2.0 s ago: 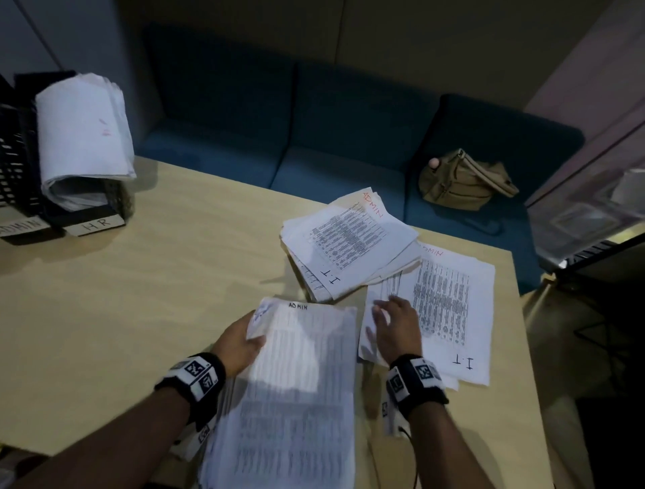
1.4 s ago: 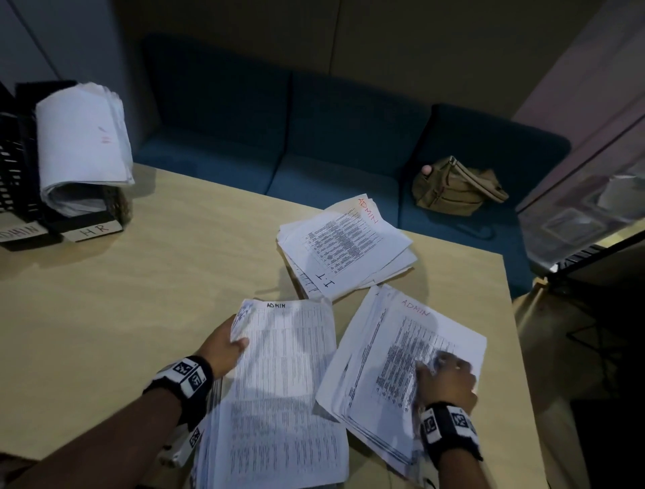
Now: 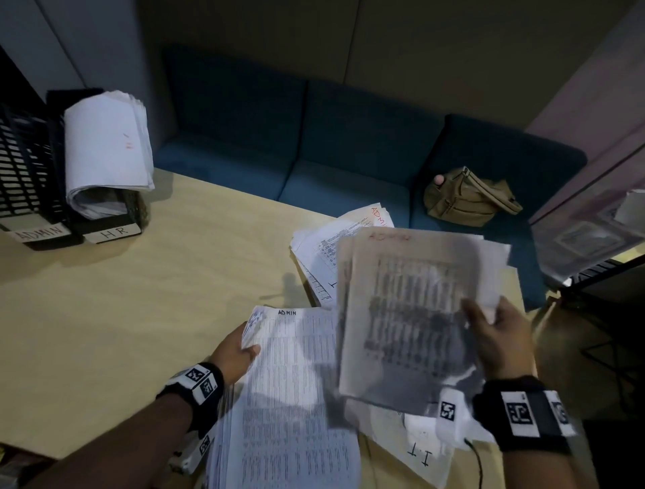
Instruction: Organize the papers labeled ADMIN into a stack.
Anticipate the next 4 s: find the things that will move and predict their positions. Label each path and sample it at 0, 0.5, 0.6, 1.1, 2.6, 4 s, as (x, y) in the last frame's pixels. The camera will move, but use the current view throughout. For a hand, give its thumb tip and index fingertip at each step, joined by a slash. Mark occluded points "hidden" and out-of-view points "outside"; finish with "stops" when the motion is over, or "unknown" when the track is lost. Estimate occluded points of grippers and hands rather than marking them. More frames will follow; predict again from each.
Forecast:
thick stack of ADMIN papers: (287, 401) (279, 417) (278, 418) (280, 416) (279, 418) (273, 423)
thin bunch of sheets marked ADMIN and IT: (413, 318) (311, 358) (303, 362) (291, 372) (289, 372) hidden
sheet marked black ADMIN and blue Admin: hidden (458, 361) (458, 361) (452, 356) (424, 346) (293, 356)
single curled sheet marked ADMIN and IT: (408, 439) (408, 439) (408, 439) (408, 439) (393, 419) (379, 371)
left hand: (258, 344)/(259, 321) (269, 337)/(262, 320) (267, 345)/(258, 320) (257, 358)/(250, 334) (256, 358)/(247, 333) (262, 338)/(252, 330)
right hand: (468, 301)/(469, 303) (358, 335)/(360, 329) (347, 336)/(355, 324) (463, 394)/(498, 396) (451, 385)/(460, 382) (328, 383)/(327, 369)

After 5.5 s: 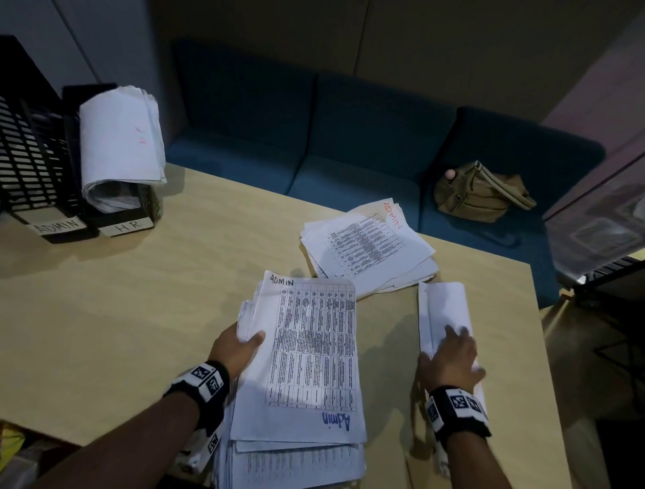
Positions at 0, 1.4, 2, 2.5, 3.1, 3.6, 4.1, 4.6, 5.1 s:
thick stack of ADMIN papers: (292, 403) (292, 394) (288, 397) (291, 405) (291, 405) (291, 405) (291, 405) (290, 398) (289, 384)
thin bunch of sheets marked ADMIN and IT: hidden hidden hidden hidden hidden (285, 402) (286, 389) (286, 376) (287, 364)
sheet marked black ADMIN and blue Admin: (305, 355) (297, 375) (284, 368) (283, 351) (267, 343) (258, 305) (316, 340) (303, 360) (393, 277)
single curled sheet marked ADMIN and IT: (448, 338) (409, 270) (388, 319) (381, 336) (371, 353) (365, 351) (368, 346) (363, 366) (416, 361)
left hand: (263, 332)/(258, 327) (262, 347)/(244, 319) (249, 330)/(236, 309) (230, 319)/(225, 321) (213, 320)/(220, 320) (206, 277)/(218, 282) (263, 324)/(259, 327) (252, 328)/(251, 329) (253, 325)/(251, 320)
right hand: (426, 355)/(450, 329) (435, 302)/(437, 284) (425, 334)/(423, 326) (420, 351)/(411, 345) (414, 367)/(406, 351) (385, 368)/(390, 359) (370, 350)/(363, 344) (344, 345)/(371, 316) (427, 318)/(433, 296)

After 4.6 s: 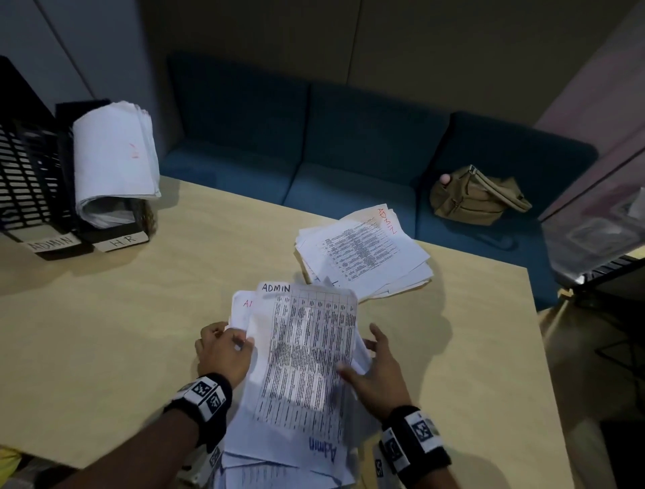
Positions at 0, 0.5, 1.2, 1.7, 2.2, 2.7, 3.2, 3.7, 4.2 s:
thick stack of ADMIN papers: (287, 413) (286, 399) (285, 389) (276, 361) (248, 344) (252, 352) (246, 367) (254, 396) (254, 393)
sheet marked black ADMIN and blue Admin: (300, 373) (388, 287) (312, 364) (280, 356) (248, 346) (254, 353) (252, 359) hidden hidden
single curled sheet marked ADMIN and IT: (361, 378) (413, 372) (346, 340) hidden hidden hidden hidden hidden hidden
fanned pile of sheets marked ADMIN and IT: (363, 253) (363, 253) (363, 253) (358, 244) (384, 284) (372, 295) (444, 303) (255, 359) (235, 362)
left hand: (249, 341)/(248, 342) (249, 338)/(247, 332) (256, 315)/(261, 315) (254, 341)/(229, 307) (222, 329)/(205, 323) (218, 325)/(206, 317) (210, 339)/(202, 328) (226, 350)/(231, 340) (228, 367)/(222, 344)
right hand: (341, 357)/(367, 326) (423, 327)/(428, 305) (362, 342)/(359, 331) (348, 300)/(355, 278) (420, 319)/(450, 310) (408, 327)/(412, 324) (472, 320)/(475, 336) (305, 357)/(312, 346) (306, 333)/(306, 342)

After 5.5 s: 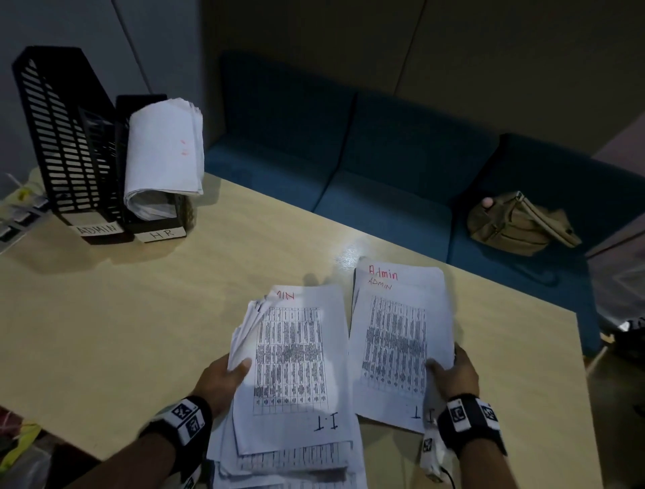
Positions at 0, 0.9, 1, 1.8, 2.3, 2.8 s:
thick stack of ADMIN papers: (288, 398) (302, 403) (309, 399) (315, 417) (305, 424) (306, 420)
left hand: (252, 359)/(251, 352) (279, 357)/(263, 319) (288, 364)/(275, 322) (293, 383)/(307, 335) (314, 333)/(330, 306) (307, 353)/(306, 329)
right hand: (431, 362)/(454, 346) (349, 317)/(379, 287) (334, 310)/(352, 274) (341, 314)/(347, 282) (327, 343)/(333, 322) (344, 362)/(367, 342)

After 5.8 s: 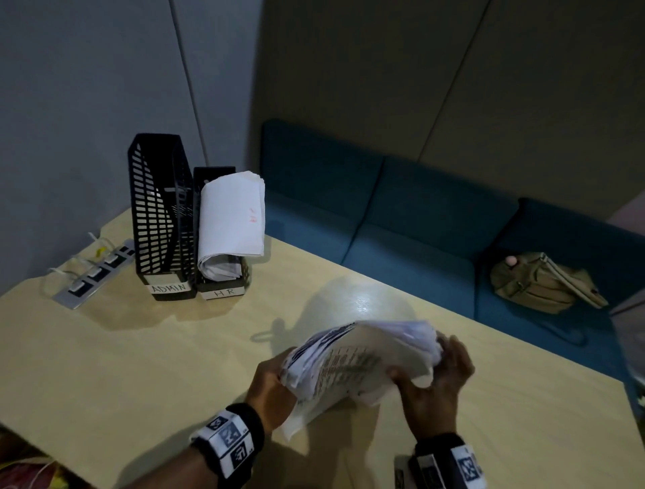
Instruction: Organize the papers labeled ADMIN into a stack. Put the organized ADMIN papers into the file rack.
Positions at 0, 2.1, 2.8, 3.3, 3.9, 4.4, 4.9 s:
thick stack of ADMIN papers: (355, 363) hidden hidden hidden (145, 162) (133, 162) (165, 192)

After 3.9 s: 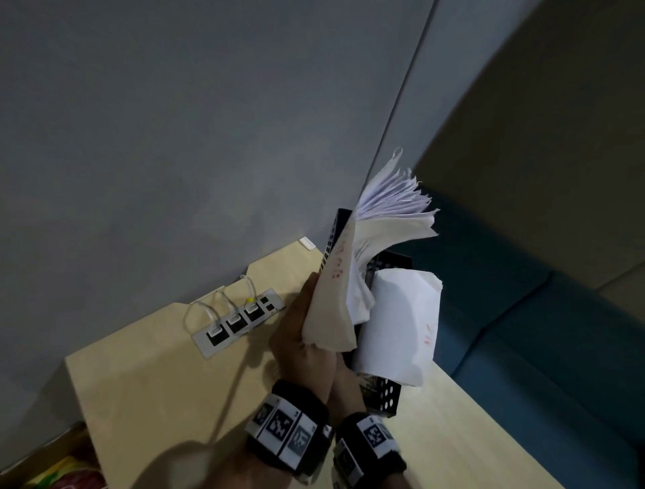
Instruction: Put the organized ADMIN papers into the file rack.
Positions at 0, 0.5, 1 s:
thick stack of ADMIN papers: (358, 257) (348, 254) (356, 288)
left hand: (324, 311)/(318, 277) (318, 296)/(309, 269) (350, 344)/(328, 303)
right hand: (308, 358)/(313, 348) (321, 379)/(313, 374) (326, 411)/(320, 403)

